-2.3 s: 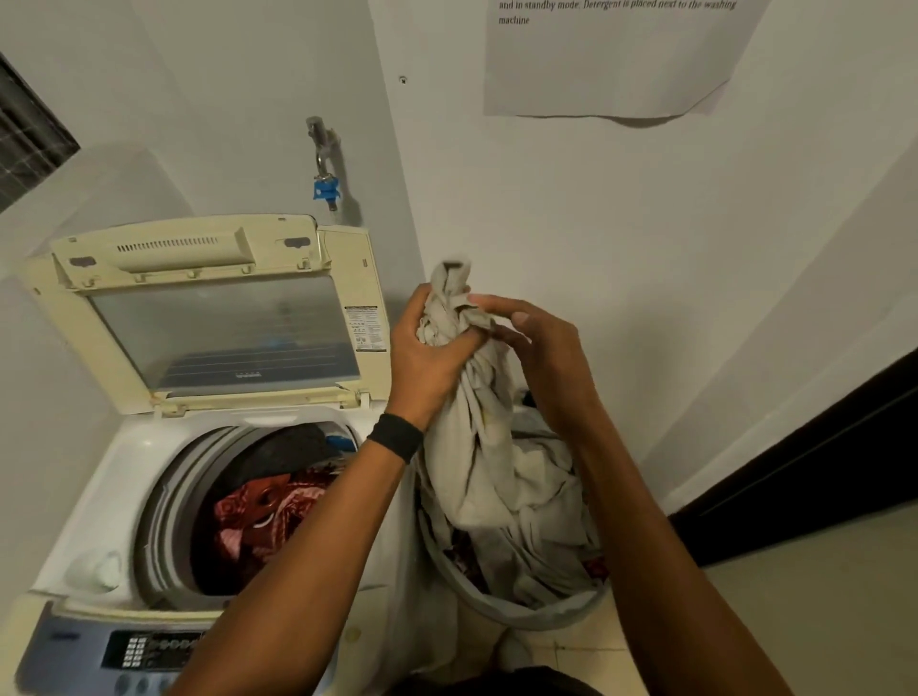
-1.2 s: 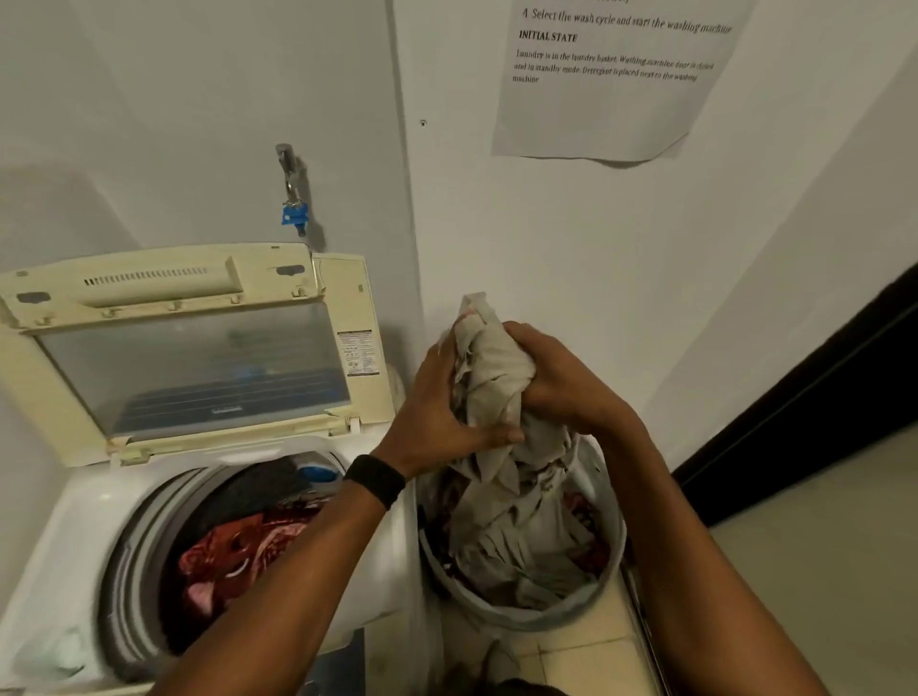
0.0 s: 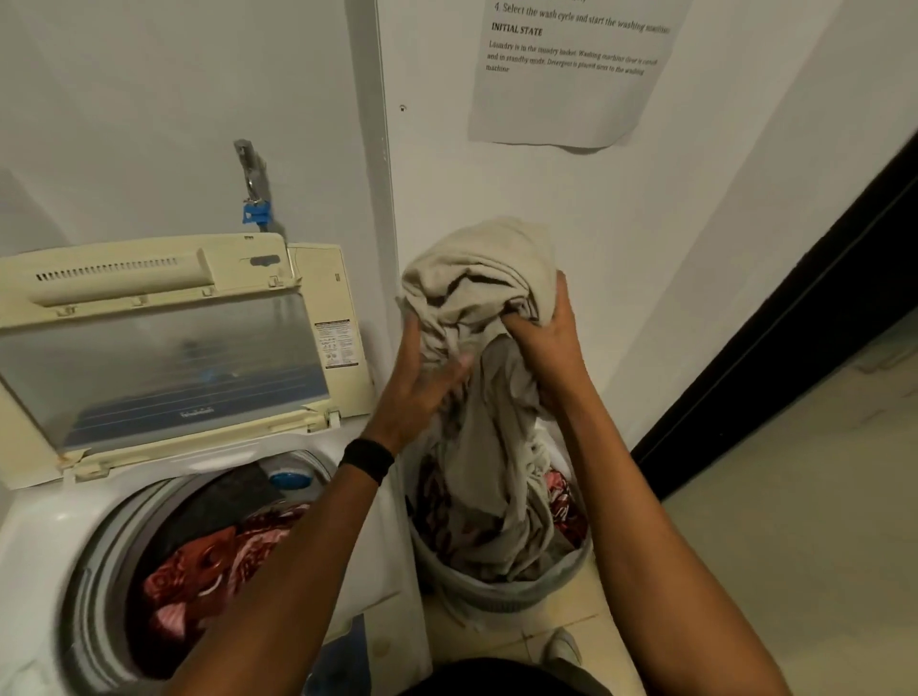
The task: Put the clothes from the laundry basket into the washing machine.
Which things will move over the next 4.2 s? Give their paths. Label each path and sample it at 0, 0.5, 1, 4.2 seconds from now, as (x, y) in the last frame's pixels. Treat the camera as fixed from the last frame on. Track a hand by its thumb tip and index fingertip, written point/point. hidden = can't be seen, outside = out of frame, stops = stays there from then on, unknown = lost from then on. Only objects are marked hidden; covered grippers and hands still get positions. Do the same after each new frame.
light grey sheet: (485, 366) (484, 384) (468, 356) (200, 523)
left hand: (476, 357)/(436, 300) (483, 326)/(448, 300) (437, 300)/(396, 276) (198, 553)/(190, 520)
right hand: (503, 318)/(523, 279) (477, 324)/(502, 284) (522, 398)/(519, 375) (227, 517)/(248, 465)

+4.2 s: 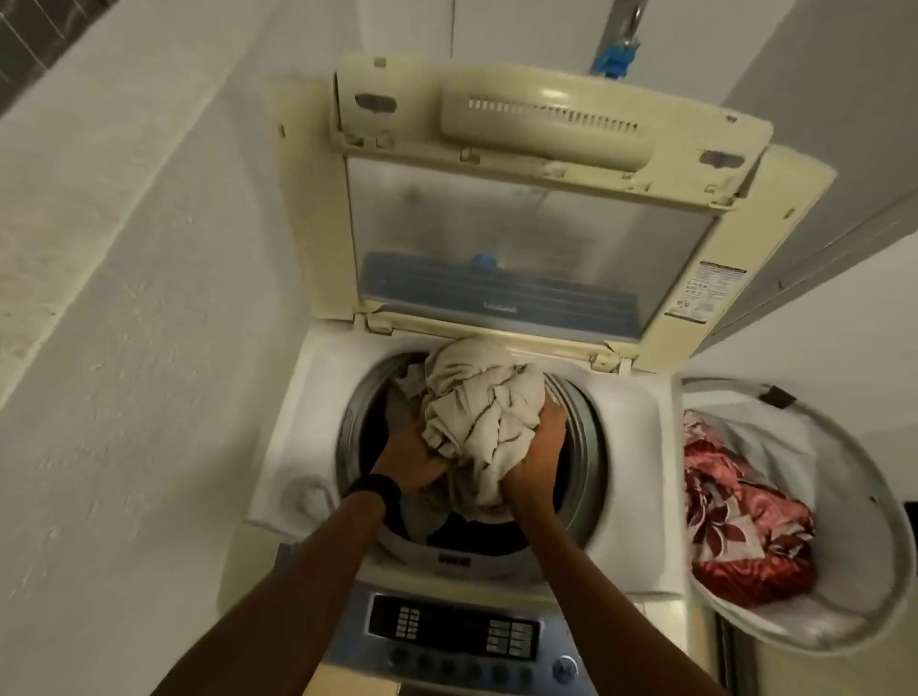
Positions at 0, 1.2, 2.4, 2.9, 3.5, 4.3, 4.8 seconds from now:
light grey sheet: (470, 423) (466, 465) (518, 465) stops
red patterned curtain with eyelets: (743, 519) (743, 519) (673, 504) (655, 485) (671, 490) (696, 463) (695, 493)
left hand: (469, 454)/(449, 409) (484, 422)/(480, 379) (804, 513)/(800, 482) (766, 555)/(748, 499) (762, 466)/(755, 458) (739, 546)/(703, 467) (825, 476)/(826, 452)
right hand: (504, 433)/(538, 389) (476, 429)/(503, 382) (781, 531)/(774, 523) (761, 534)/(753, 532) (844, 496)/(830, 476) outside (822, 528)/(845, 434)

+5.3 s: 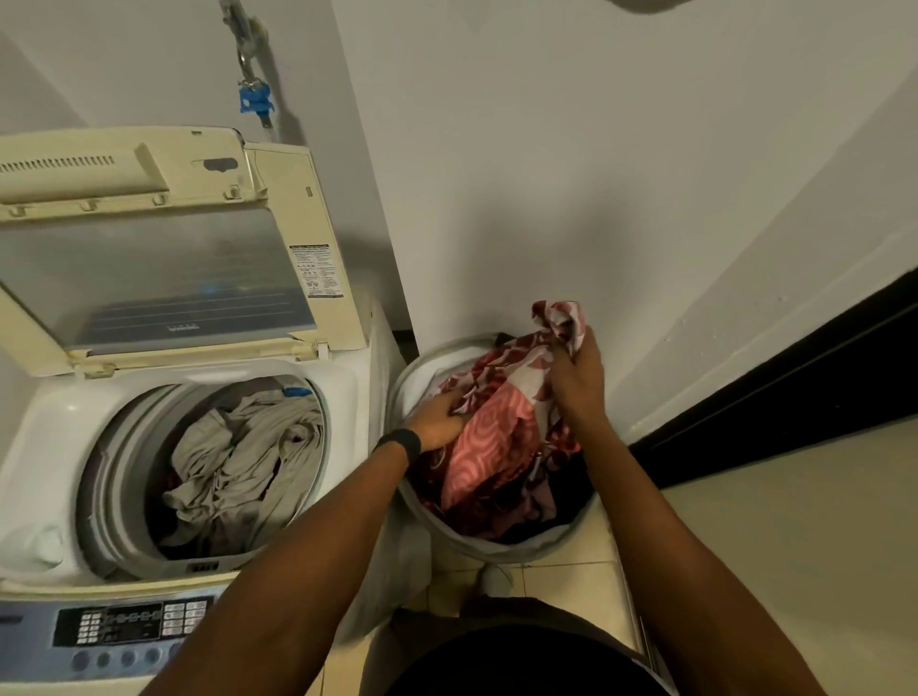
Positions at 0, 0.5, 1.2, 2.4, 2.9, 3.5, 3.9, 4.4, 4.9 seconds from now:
red patterned curtain with eyelets: (502, 428) (490, 455) (503, 450) (499, 461) (494, 455) (469, 448) (467, 463) (480, 449) (479, 455)
left hand: (487, 414)/(476, 394) (488, 389)/(502, 389) (458, 451)/(454, 422) (458, 392)/(459, 378) (457, 405)/(463, 359) (462, 330)/(451, 355) (454, 336)/(475, 337) (438, 426)/(447, 385) (439, 319)/(429, 308)
right hand: (555, 345)/(555, 327) (497, 446)/(491, 373) (525, 518)/(511, 462) (511, 370)/(507, 362) (515, 349)/(510, 346) (500, 325)/(519, 348) (445, 360)/(477, 330) (498, 339)/(511, 325) (468, 362)/(470, 349)

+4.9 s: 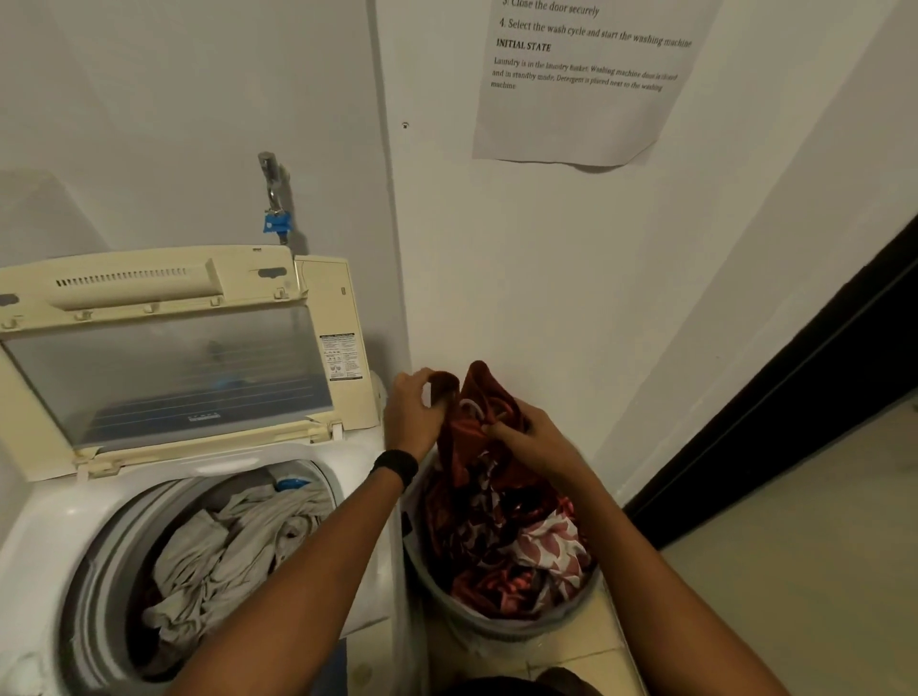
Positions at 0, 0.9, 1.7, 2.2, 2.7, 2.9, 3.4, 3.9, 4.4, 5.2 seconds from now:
red patterned curtain with eyelets: (502, 509) (490, 511) (499, 518) (491, 509) (493, 502) (492, 498) (482, 497) (476, 510) (477, 484) (490, 502)
left hand: (454, 390)/(445, 381) (448, 389)/(439, 381) (469, 400)/(464, 390) (456, 397)/(440, 364) (456, 384)/(427, 360) (428, 372)/(397, 361) (458, 363)/(438, 357) (461, 366)/(435, 356) (435, 362)/(405, 342) (469, 379)/(457, 359)
right hand: (486, 423)/(484, 413) (487, 398)/(509, 398) (487, 447)/(491, 441) (495, 431)/(500, 409) (492, 384)/(495, 367) (487, 399)/(495, 394) (467, 378)/(485, 364) (458, 414)/(467, 355) (509, 453)/(498, 433) (490, 410)/(486, 404)

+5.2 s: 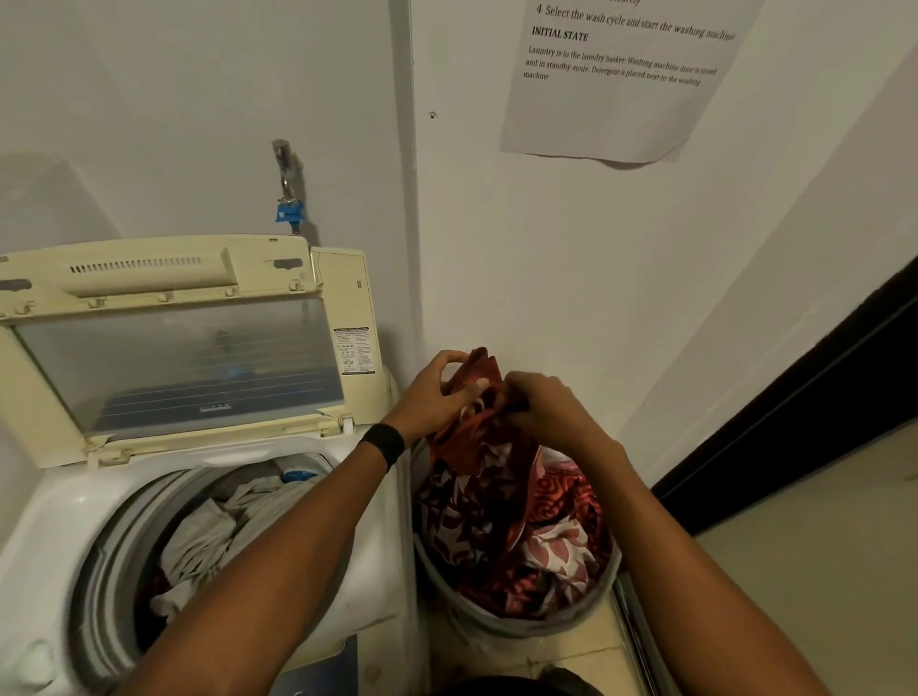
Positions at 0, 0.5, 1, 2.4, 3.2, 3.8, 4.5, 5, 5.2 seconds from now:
red patterned curtain with eyelets: (505, 502) (500, 493) (502, 504) (507, 483) (520, 471) (502, 474) (523, 458) (492, 430) (508, 431)
left hand: (486, 377)/(474, 357) (471, 378)/(448, 342) (476, 357)/(448, 342) (491, 403)/(491, 345) (472, 320)/(463, 253) (472, 356)/(491, 305) (520, 414)/(520, 386) (450, 305)/(445, 310) (433, 320)/(424, 312)
right hand: (506, 410)/(502, 404) (535, 427)/(527, 402) (487, 392)/(481, 389) (513, 353)/(493, 359) (514, 383)/(518, 372) (462, 452)/(486, 385) (515, 348)/(518, 316) (468, 457)/(482, 418) (527, 413)/(521, 390)

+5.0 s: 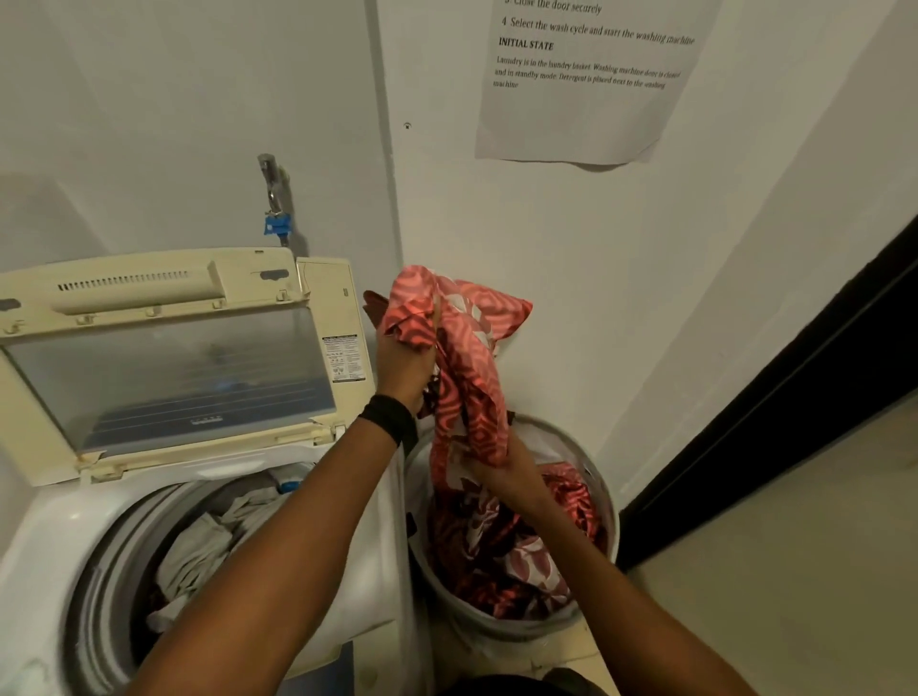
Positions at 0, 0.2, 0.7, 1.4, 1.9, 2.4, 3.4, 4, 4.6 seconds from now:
red patterned curtain with eyelets: (480, 431) (496, 431) (496, 436) (497, 413) (485, 419) (482, 384) (494, 432) (519, 404) (500, 431)
left hand: (434, 309)/(430, 314) (418, 324)/(409, 317) (507, 396)/(492, 359) (440, 335)/(416, 332) (501, 361)/(471, 332) (466, 296)/(443, 294) (464, 337)/(440, 328) (431, 346)/(427, 336) (489, 338)/(473, 333)
right hand: (458, 459)/(471, 420) (513, 412)/(507, 390) (494, 336)/(497, 319) (517, 417)/(518, 399) (481, 351)/(478, 330) (450, 477)/(467, 435) (492, 379)/(484, 315) (572, 336)/(612, 302) (511, 343)/(492, 330)

